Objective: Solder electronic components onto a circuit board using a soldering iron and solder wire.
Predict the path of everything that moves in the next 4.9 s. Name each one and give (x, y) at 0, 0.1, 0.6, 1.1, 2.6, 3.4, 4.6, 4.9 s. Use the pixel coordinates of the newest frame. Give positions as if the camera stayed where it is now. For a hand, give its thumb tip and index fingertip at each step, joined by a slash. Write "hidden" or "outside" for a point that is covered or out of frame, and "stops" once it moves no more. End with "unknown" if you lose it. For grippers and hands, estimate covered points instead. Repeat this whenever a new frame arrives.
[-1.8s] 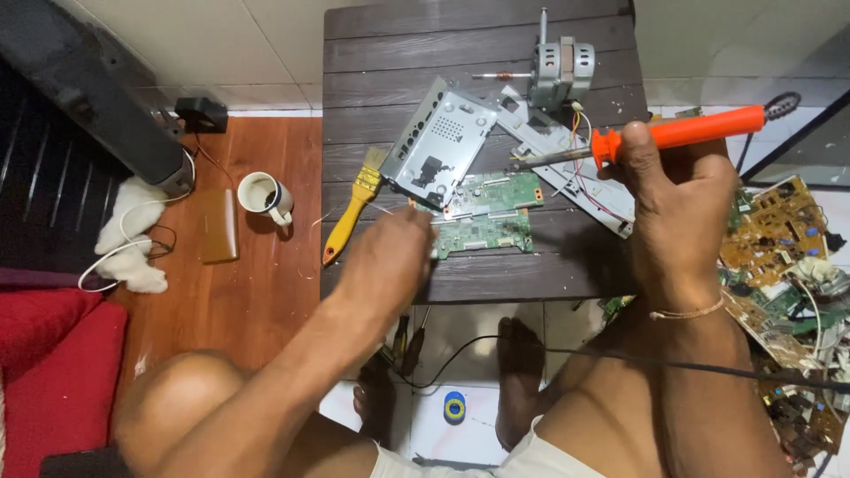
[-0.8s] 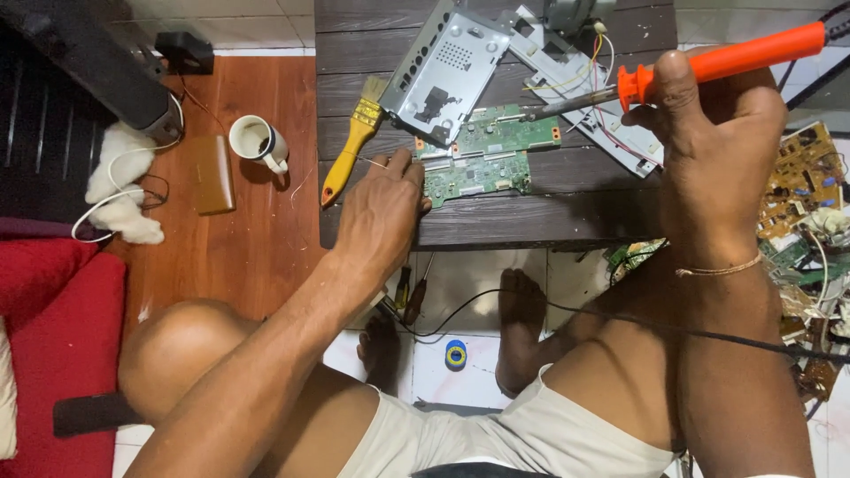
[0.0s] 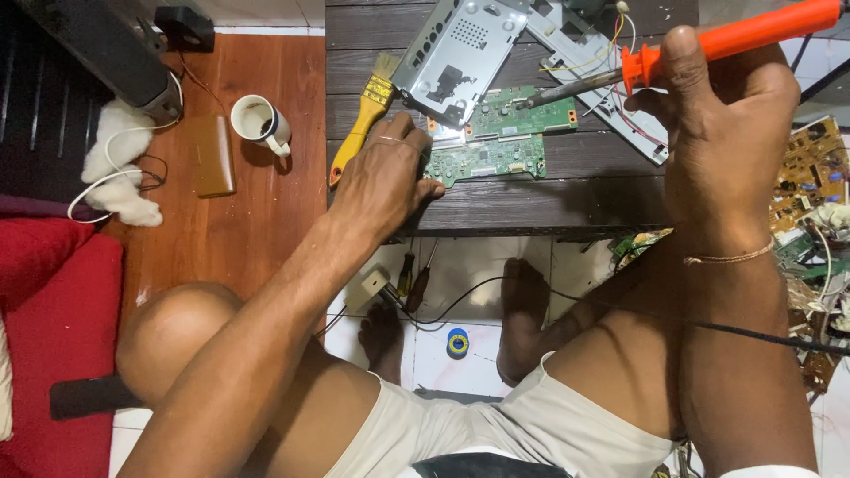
orange-handled soldering iron: (675, 58) (677, 60) (660, 72) (656, 87) (657, 111) (657, 119) (657, 127) (653, 129)
thin solder wire: (392, 139) (392, 137) (387, 143) (391, 151) (394, 149) (400, 159) (465, 174) (465, 184)
green circuit board with white connectors: (486, 159) (486, 159) (491, 166) (491, 168) (494, 167) (497, 168) (548, 163) (554, 162)
left hand: (440, 193)/(425, 144) (438, 196)/(423, 150) (444, 191)/(424, 156) (449, 198)/(429, 157) (449, 195)/(428, 157) (461, 193)/(430, 155) (542, 191)/(519, 182) (540, 192)/(529, 181)
right hand: (679, 30)/(684, 54) (683, 30)/(682, 58) (656, 49)/(666, 60) (646, 67)/(658, 81) (637, 100)/(652, 93) (637, 98)/(658, 104) (635, 106)/(658, 121) (634, 107)/(665, 116)

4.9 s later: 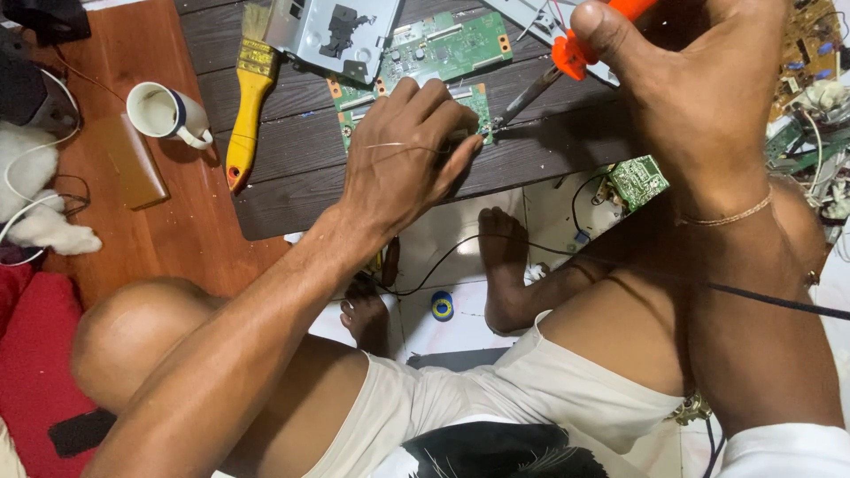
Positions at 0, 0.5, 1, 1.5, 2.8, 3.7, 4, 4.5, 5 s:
orange-handled soldering iron: (600, 29) (592, 32) (584, 34) (578, 36) (587, 51) (590, 51) (589, 51) stops
thin solder wire: (389, 145) (391, 157) (388, 168) (385, 166) (389, 153) (388, 149) (387, 147) stops
left hand: (480, 136)/(463, 125) (488, 137)/(463, 135) (482, 130)/(458, 134) (478, 130)/(456, 135) (472, 137)/(460, 130) (467, 135)/(459, 134) stops
right hand: (572, 3)/(612, 9) (566, 2)/(612, 13) (556, 8)/(599, 10) (558, 7)/(603, 13) (555, 41)/(585, 35) (561, 37)/(597, 38) (563, 40)/(597, 37) (558, 39)/(586, 43) (554, 39)/(579, 47)

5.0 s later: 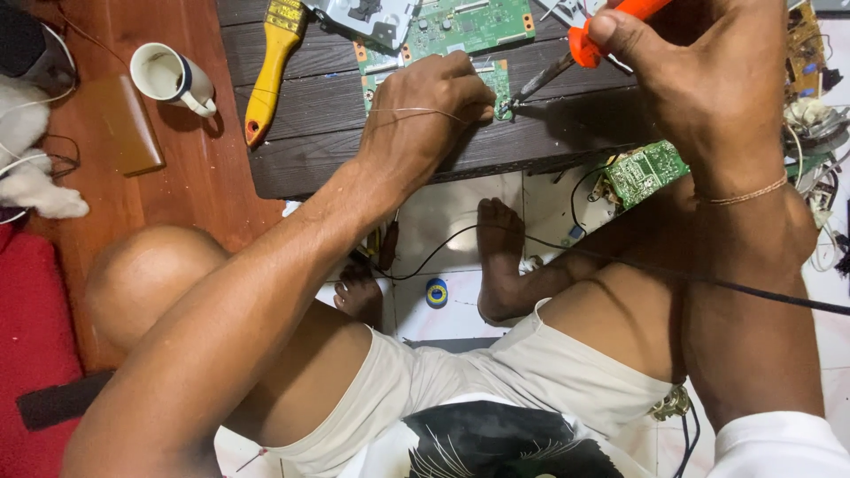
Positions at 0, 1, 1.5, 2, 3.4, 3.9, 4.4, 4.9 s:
orange-handled soldering iron: (616, 24) (626, 24) (632, 16) (599, 14) (555, 3) (528, 8) (518, 13) (498, 17)
thin solder wire: (413, 109) (424, 116) (415, 68) (348, 86) (327, 91) (310, 67) (310, 67) (302, 55)
green circuit board with white connectors: (491, 77) (508, 82) (505, 91) (448, 100) (441, 100) (441, 101) (442, 100) (461, 104)
left hand: (492, 102)/(481, 107) (497, 97)/(480, 102) (501, 82)/(493, 95) (403, 82)/(382, 83) (392, 95)/(362, 94) (381, 97)/(366, 87) (382, 95)/(367, 89) (373, 90)/(364, 80)
right hand: (589, 12)/(613, 21) (605, 2)/(651, 1) outside outside outside/(543, 20) (489, 2)/(516, 14) (482, 4)/(508, 15) (463, 15)/(488, 18)

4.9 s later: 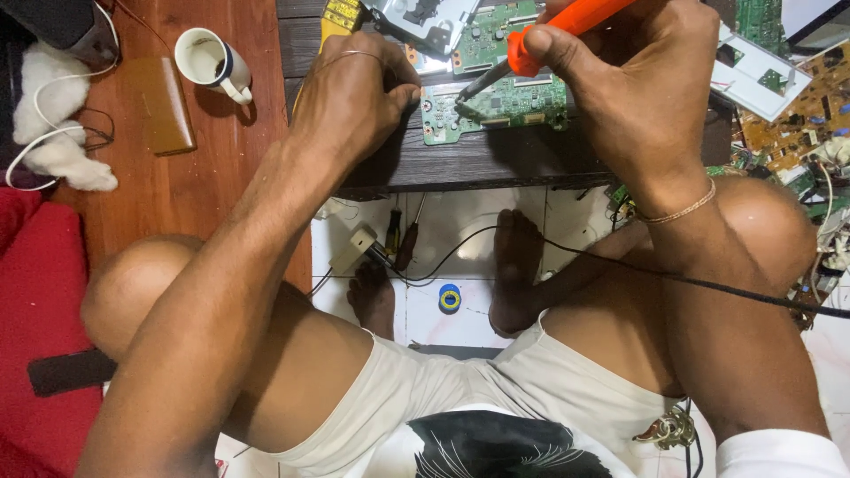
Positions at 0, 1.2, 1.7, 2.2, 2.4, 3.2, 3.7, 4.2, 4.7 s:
orange-handled soldering iron: (558, 31) (581, 29) (583, 23) outside outside outside outside stops
thin solder wire: (352, 52) (366, 66) (366, 63) (353, 57) (377, 70) (425, 124) (421, 135) (408, 140) (396, 132)
green circuit board with orange corner pads: (486, 42) (486, 42) (486, 42) (486, 42) (486, 42) (486, 42) (536, 74) (519, 68) (513, 57)
left hand: (416, 92)/(409, 81) (425, 102)/(411, 93) (426, 102)/(411, 93) (413, 35)/(403, 65) (446, 58)/(429, 31) (505, 82)/(486, 49) (503, 87)/(474, 94) (467, 81)/(451, 96) (477, 103)/(445, 94)
right hand: (523, 26)/(548, 31) (545, 26)/(570, 19) (548, 19)/(574, 16) outside outside outside outside outside outside

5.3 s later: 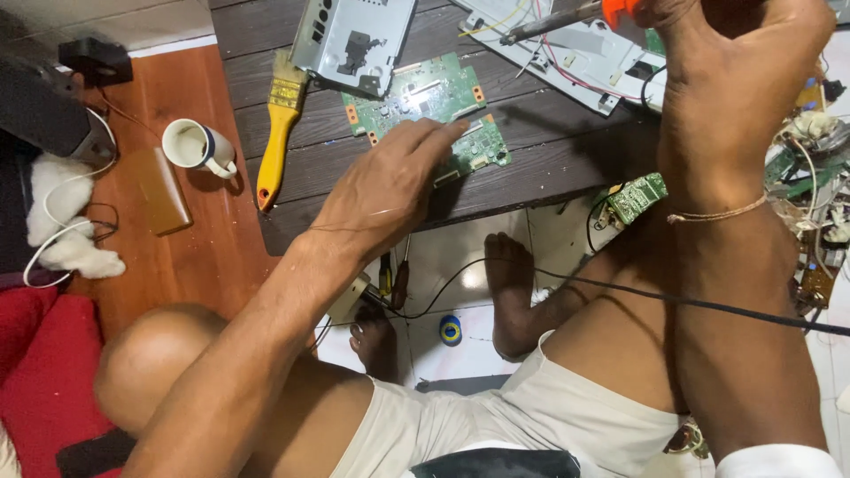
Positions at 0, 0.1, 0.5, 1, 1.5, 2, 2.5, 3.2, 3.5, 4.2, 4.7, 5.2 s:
orange-handled soldering iron: (622, 9) (625, 14) (656, 35) (670, 51) (663, 71) (653, 72) (656, 73) (650, 74) (646, 74) (642, 76) (635, 72) (630, 78)
thin solder wire: (377, 214) (385, 203) (377, 134) (399, 99) (410, 124) (411, 119) (413, 103) (423, 120) (416, 119) (407, 102) (394, 109) (386, 118)
green circuit board with white connectors: (471, 149) (471, 149) (471, 149) (471, 149) (471, 149) (471, 149) (471, 149) (471, 149) (471, 149) (471, 149) (471, 149) (490, 139)
left hand: (424, 155)/(459, 128) (428, 168)/(472, 136) (463, 127)/(447, 106) (489, 115)/(494, 108) (483, 117)/(502, 111) (491, 117)/(502, 108) (485, 105)/(502, 101) (488, 105)/(500, 83) (469, 110)/(497, 92) (488, 106)/(485, 111) (487, 109)/(482, 119) (488, 116)/(486, 125)
right hand: outside/(672, 9) outside/(686, 2) outside/(716, 6) (653, 33)/(679, 45) (644, 70)/(666, 43) (633, 81)/(660, 57) (639, 78)/(675, 52) (631, 78)/(668, 55) (626, 77)/(663, 51) (623, 78)/(670, 40) (618, 74)/(665, 35) (611, 81)/(656, 44)

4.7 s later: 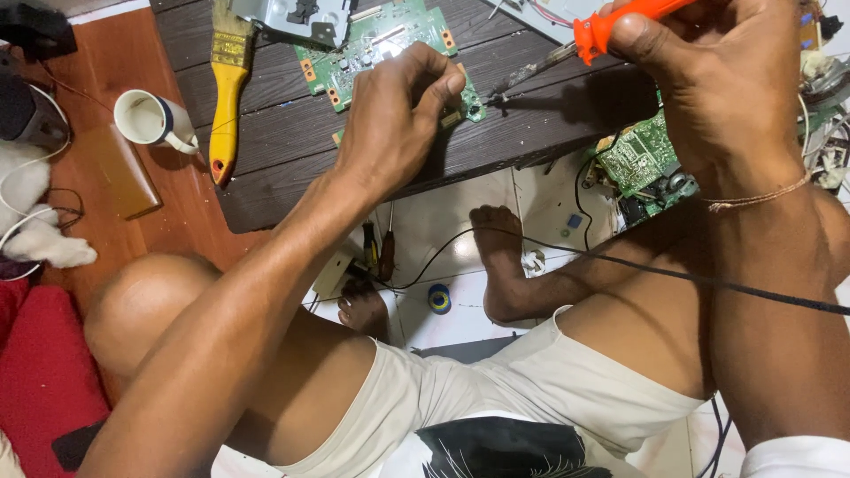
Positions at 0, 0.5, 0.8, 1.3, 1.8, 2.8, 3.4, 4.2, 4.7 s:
orange-handled soldering iron: (627, 23) (621, 30) (618, 33) (611, 34) (611, 37) (605, 42) (594, 44) (581, 50) (581, 50)
thin solder wire: (353, 80) (346, 90) (346, 95) (344, 96) stops
left hand: (460, 75)/(456, 85) (462, 83)/(460, 93) (464, 87)/(460, 98) (463, 87)/(460, 99) (466, 90)/(460, 102) (467, 97)/(461, 105) stops
right hand: (607, 26)/outside (600, 34)/outside (599, 35)/outside (595, 38)/outside (594, 38)/(642, 6) (597, 42)/(644, 5) (589, 36)/(638, 6) (581, 30)/(629, 36) (586, 31)/(639, 47)

